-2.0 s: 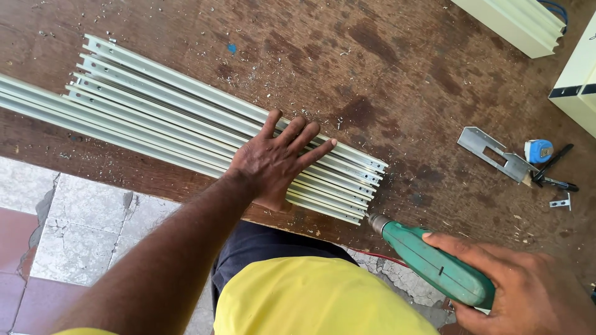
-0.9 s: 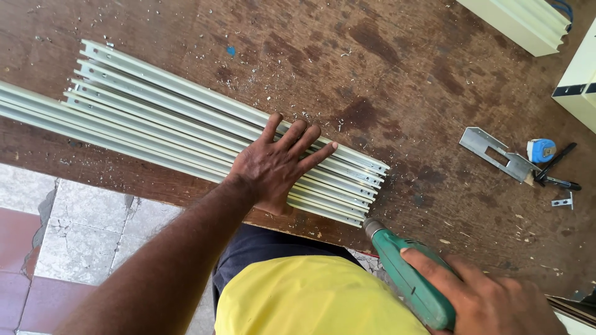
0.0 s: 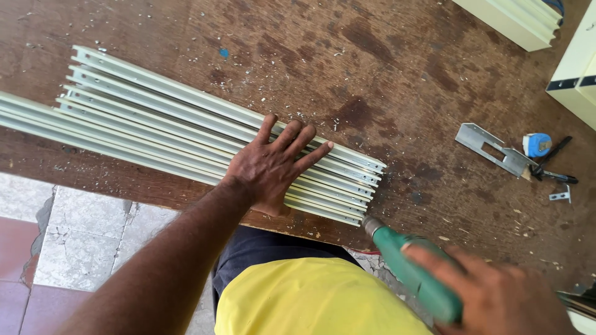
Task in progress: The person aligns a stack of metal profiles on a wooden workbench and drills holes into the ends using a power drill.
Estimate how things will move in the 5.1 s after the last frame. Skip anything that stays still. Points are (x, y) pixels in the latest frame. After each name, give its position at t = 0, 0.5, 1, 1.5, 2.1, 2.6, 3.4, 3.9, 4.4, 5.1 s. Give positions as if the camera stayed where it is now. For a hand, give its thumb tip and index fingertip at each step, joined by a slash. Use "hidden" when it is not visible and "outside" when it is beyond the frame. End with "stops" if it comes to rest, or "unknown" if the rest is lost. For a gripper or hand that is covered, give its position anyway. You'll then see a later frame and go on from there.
green power drill: (412, 272) (428, 265) (415, 259) (412, 260) (408, 269) (410, 261) (428, 272) (422, 271) (420, 269) (399, 285)
right hand: (426, 322)/(410, 241) (462, 300)/(424, 235) (448, 305)/(415, 233) (444, 309)/(411, 234) (437, 309)/(409, 243) (438, 317)/(408, 234) (460, 307)/(425, 242) (454, 311)/(419, 238) (446, 314)/(413, 237) (411, 330)/(400, 261)

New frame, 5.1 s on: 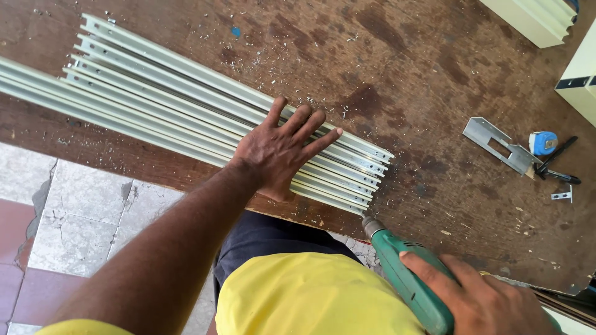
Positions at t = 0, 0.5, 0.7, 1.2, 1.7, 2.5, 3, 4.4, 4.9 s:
green power drill: (407, 277) (412, 275) (411, 269) (412, 254) (422, 261) (411, 263) (408, 266) hidden hidden
left hand: (296, 210)/(336, 132) (294, 209)/(336, 133) (296, 210)/(335, 130) (295, 210)/(335, 133) (293, 210)/(335, 132) (293, 210)/(335, 135) (293, 213)/(333, 135) (272, 213)/(321, 140) (280, 233)/(316, 170)
right hand: (419, 322)/(408, 253) (424, 319)/(411, 248) (434, 322)/(415, 246) (438, 303)/(412, 228) (451, 309)/(421, 235) (440, 307)/(410, 229) (429, 308)/(410, 241) unknown

